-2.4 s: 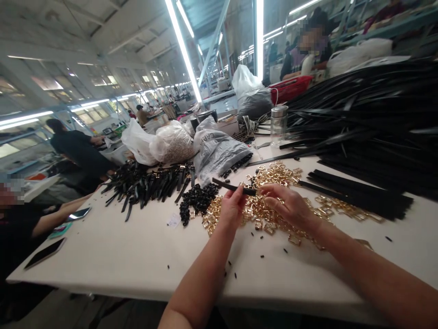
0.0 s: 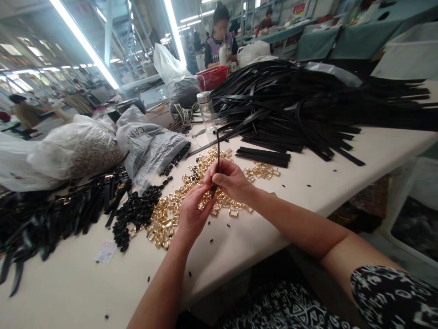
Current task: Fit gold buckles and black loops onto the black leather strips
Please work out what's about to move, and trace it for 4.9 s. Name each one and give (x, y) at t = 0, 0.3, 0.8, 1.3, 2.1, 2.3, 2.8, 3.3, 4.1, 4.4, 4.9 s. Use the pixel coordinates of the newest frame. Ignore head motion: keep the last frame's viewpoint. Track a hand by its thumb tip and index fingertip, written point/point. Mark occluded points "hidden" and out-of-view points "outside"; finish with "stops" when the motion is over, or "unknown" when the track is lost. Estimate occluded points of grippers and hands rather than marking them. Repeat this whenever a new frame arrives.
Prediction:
black leather strip: (218, 164) (213, 168) (209, 183) (216, 187) (213, 187) (215, 188) (221, 182) (226, 175) (219, 184) stops
left hand: (217, 203)/(211, 188) (199, 193)/(198, 192) (191, 193)/(189, 195) (201, 193)/(198, 187) (193, 188)/(195, 193) (194, 189)/(197, 193) (167, 184)/(170, 188) (171, 179)/(172, 178) (192, 188)/(190, 190) stops
right hand: (214, 179)/(214, 176) (227, 141)/(223, 138) (202, 191)/(198, 185) (204, 190)/(204, 190) (199, 194)/(196, 186) (198, 193)/(197, 189) (203, 185)/(208, 186) (206, 178)/(211, 179) (200, 188)/(205, 188) stops

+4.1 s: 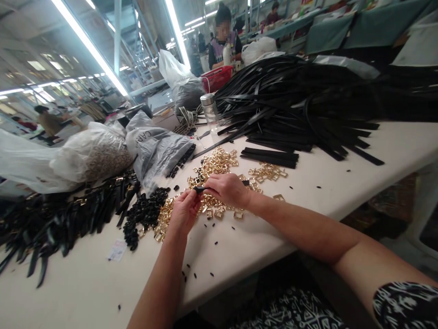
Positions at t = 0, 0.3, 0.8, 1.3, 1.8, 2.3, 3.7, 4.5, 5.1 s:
black leather strip: (222, 186) (222, 187) (220, 188) (223, 189) (219, 193) (226, 179) (219, 187) (222, 182) (216, 194)
gold buckle: hidden hidden hidden hidden hidden hidden (186, 193) (191, 191) (195, 193)
left hand: (196, 191)/(194, 192) (197, 194)/(196, 192) (196, 194)/(195, 191) (198, 195)/(197, 192) (208, 199)/(203, 200) (193, 201)/(190, 195) (181, 191)/(183, 192) (193, 194)/(191, 190) (193, 193)/(192, 187)
right hand: (203, 190)/(209, 191) (203, 194)/(208, 194) (203, 193)/(208, 194) (203, 193)/(209, 193) (201, 201)/(198, 190) (209, 185)/(213, 185) (205, 187)/(208, 188) (211, 181)/(211, 183) (202, 196)/(203, 198)

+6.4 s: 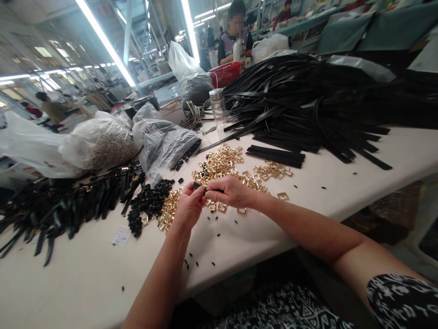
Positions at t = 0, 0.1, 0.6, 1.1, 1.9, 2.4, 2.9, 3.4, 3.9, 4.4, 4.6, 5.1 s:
black leather strip: (218, 190) (218, 190) (218, 188) (210, 185) (215, 185) (221, 189) (202, 176) (201, 164) (203, 158) (203, 163) (201, 165) (198, 173)
gold buckle: (205, 189) (206, 190) (206, 188) (207, 186) (209, 187) (213, 194) (203, 182) (205, 178) (214, 171) (212, 174) (210, 176) (209, 182)
small black loop: hidden hidden hidden hidden hidden hidden hidden hidden (172, 181) (189, 174) (201, 177) (203, 179)
left hand: (204, 187)/(199, 185) (206, 188)/(200, 188) (204, 189)/(204, 186) (207, 189)/(202, 186) (206, 191)/(206, 182) (211, 198)/(210, 195) (201, 185)/(201, 184) (211, 189)/(210, 187) (173, 178)/(172, 179) (191, 176)/(189, 178) (199, 180)/(197, 181) (204, 185)/(199, 180)
right hand: (208, 196)/(215, 200) (207, 195)/(217, 200) (211, 189)/(220, 194) (212, 188)/(213, 191) (213, 189)/(220, 193) (214, 192)/(225, 194) (207, 186)/(207, 181) (205, 182)/(201, 182) (212, 173)/(215, 177) (211, 177)/(216, 181) (210, 179)/(216, 184) (209, 186)/(214, 190)

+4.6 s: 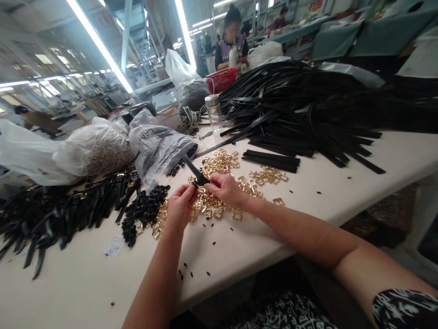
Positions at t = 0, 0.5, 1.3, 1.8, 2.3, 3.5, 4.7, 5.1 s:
black leather strip: (196, 172) (192, 180) (191, 180) (186, 183) (179, 190) (183, 186) hidden hidden
left hand: (193, 187)/(192, 188) (198, 192)/(193, 186) (204, 195)/(203, 189) (193, 188)/(195, 188) (202, 194)/(199, 187) (196, 187)/(202, 183) (127, 180)/(134, 180) (156, 186)/(154, 183)
right hand: (204, 186)/(210, 190) (204, 193)/(209, 197) (205, 198)/(201, 199) (204, 193)/(205, 196) (204, 195)/(205, 198) (201, 191)/(204, 194) (214, 167)/(214, 165) (220, 165)/(218, 162)

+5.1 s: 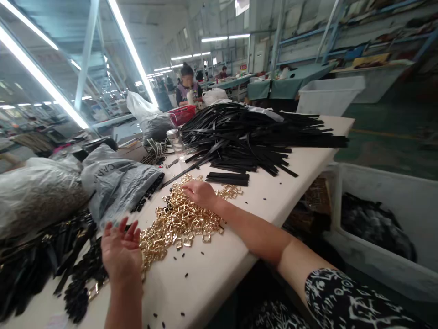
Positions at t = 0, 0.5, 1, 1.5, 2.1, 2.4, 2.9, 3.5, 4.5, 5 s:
black leather strip: hidden (228, 181) (197, 192) (173, 213) (169, 221) (173, 213) (181, 199) (179, 217) stops
left hand: (115, 227)/(113, 225) (139, 224)/(131, 220) (144, 222)/(151, 219) (156, 225)/(151, 225) (151, 224)/(148, 223) (147, 226)/(148, 218) (168, 227)/(168, 226) (164, 228)/(165, 230) (150, 225)/(157, 228) (162, 224)/(166, 228)
right hand: (184, 191)/(183, 188) (214, 176)/(220, 178) (181, 194)/(178, 194) (169, 219)/(167, 213) (176, 222)/(176, 219) (176, 221)/(178, 216) (182, 184)/(187, 174) (172, 225)/(171, 224) (173, 219)/(175, 219) (169, 225)/(165, 223)

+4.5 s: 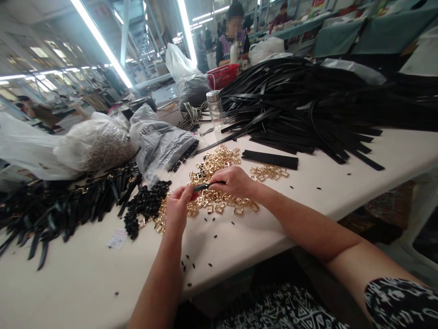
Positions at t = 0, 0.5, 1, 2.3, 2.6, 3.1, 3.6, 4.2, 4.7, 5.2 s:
black leather strip: (215, 184) (215, 185) (228, 177) (221, 180) (222, 181) (220, 184) (218, 185) (217, 188) (220, 186) (221, 183)
small black loop: hidden hidden (165, 184) (196, 184) (199, 185) (202, 187) hidden hidden hidden hidden
left hand: (189, 186)/(194, 190) (200, 187)/(202, 192) (166, 187)/(166, 188) (194, 184)/(192, 185) (197, 185)/(196, 186) (201, 188)/(198, 186) (206, 189)/(202, 187) (206, 194)/(203, 190) (202, 188)/(200, 187) (202, 187)/(200, 189)
right hand: (210, 186)/(211, 186) (205, 191)/(202, 188) (213, 179)/(212, 181) (207, 181)/(207, 181) (207, 183)/(206, 183) (206, 186)/(202, 181) (205, 184)/(198, 176) (209, 183)/(199, 177) (206, 183)/(202, 178) (209, 189)/(209, 186)

